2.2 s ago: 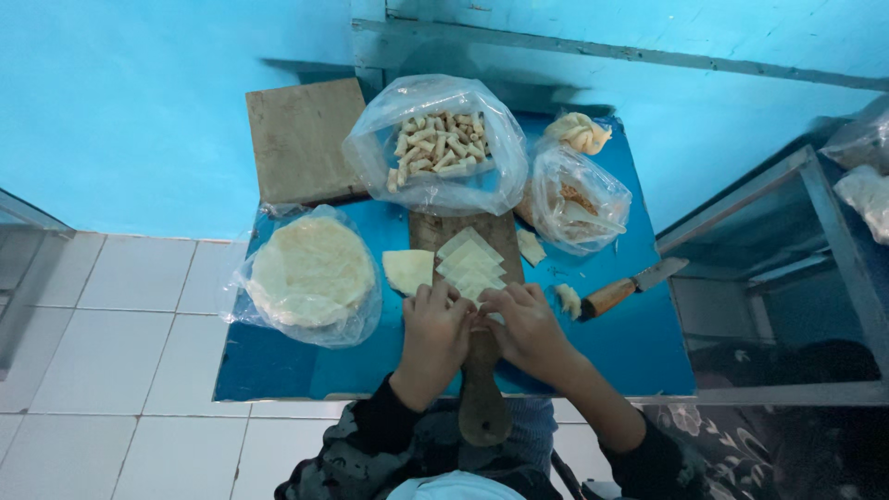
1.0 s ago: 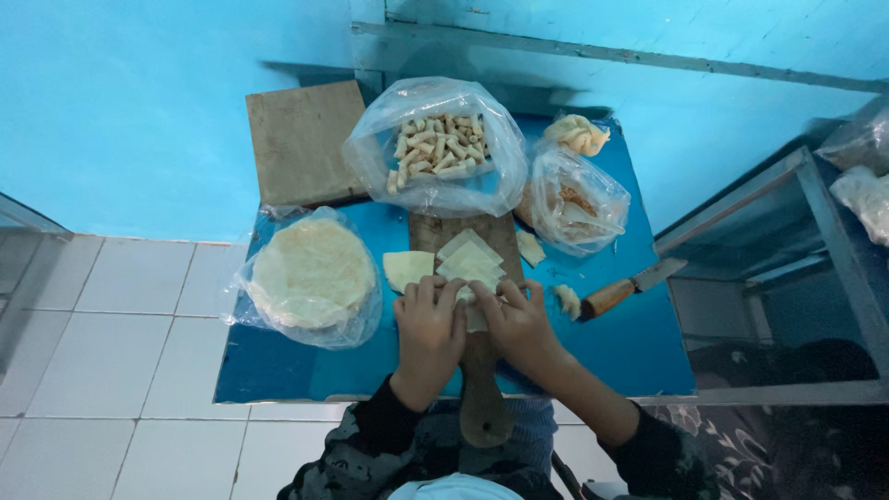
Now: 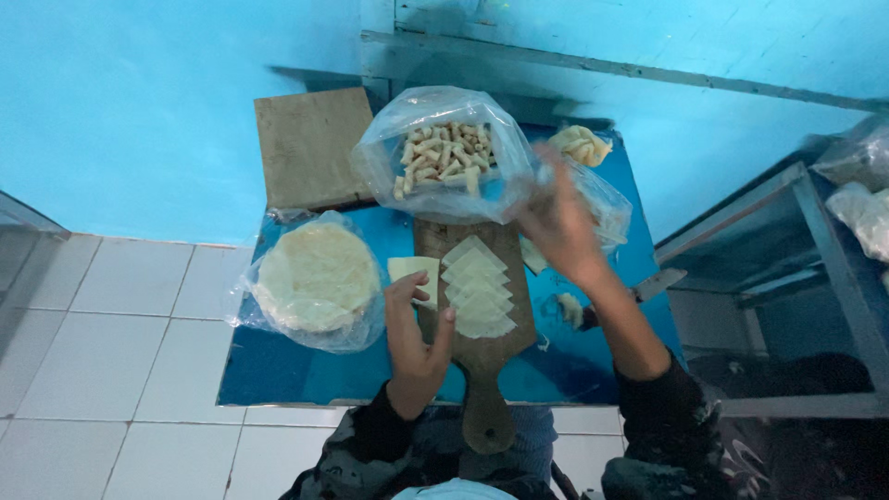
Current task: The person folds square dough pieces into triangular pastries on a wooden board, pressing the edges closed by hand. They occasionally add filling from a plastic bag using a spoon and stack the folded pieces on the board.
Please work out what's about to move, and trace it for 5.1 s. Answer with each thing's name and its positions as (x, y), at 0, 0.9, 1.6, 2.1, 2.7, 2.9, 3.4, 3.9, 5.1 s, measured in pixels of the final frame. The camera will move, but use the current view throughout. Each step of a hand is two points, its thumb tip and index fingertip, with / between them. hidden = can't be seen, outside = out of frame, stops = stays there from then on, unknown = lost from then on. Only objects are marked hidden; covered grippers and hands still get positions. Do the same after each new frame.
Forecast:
white plastic spoon: (582, 223) (583, 220) (596, 222) (516, 294) (488, 319) (491, 323) (580, 225) stops
left hand: (447, 308)/(423, 276) (458, 311)/(435, 280) (459, 335)/(443, 312) (451, 325)/(450, 316) (460, 319)/(452, 305) (460, 318)/(453, 301) (471, 323)/(469, 308) (473, 330)/(468, 322) (471, 329)/(472, 323)
right hand: (516, 212)/(542, 153) (601, 219)/(612, 200) (631, 221)/(660, 210) (550, 286)/(573, 268) (516, 344)/(520, 344) (521, 362)/(529, 358) (600, 239)/(617, 211) (503, 330)/(516, 304) (492, 335)/(499, 310)

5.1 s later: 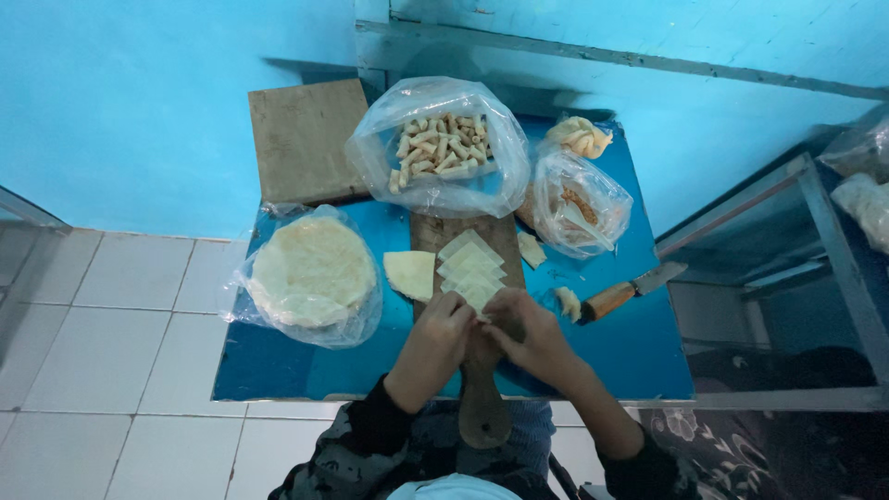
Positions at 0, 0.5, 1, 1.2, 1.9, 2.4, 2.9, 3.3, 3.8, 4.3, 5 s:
white plastic spoon: (578, 217) (578, 217) (578, 217) (578, 217) (578, 217) (578, 217) (578, 217) (578, 217) (578, 217) (583, 216) (570, 244)
thin pale dough wrapper: (482, 317) (476, 307) (476, 305) (475, 305) (473, 295) (472, 297) (473, 275) (498, 282) hidden hidden hidden
left hand: (470, 323)/(471, 318) (465, 314)/(469, 307) (465, 315)/(469, 308) (464, 313)/(467, 308) (464, 307)/(464, 299) (461, 306)/(467, 294) (463, 298)/(457, 267) (477, 305)/(456, 261) (455, 290)/(434, 260) (461, 297)/(449, 270) (458, 311)/(438, 287)
right hand: (491, 329)/(498, 304) (488, 317)/(487, 298) (489, 314)/(481, 286) (486, 314)/(482, 285) (486, 306)/(477, 288) (489, 316)/(479, 297) (484, 289)/(484, 267) (487, 300)/(487, 259) (585, 204)/(604, 182) (593, 215)/(607, 199) (615, 246)/(632, 227)

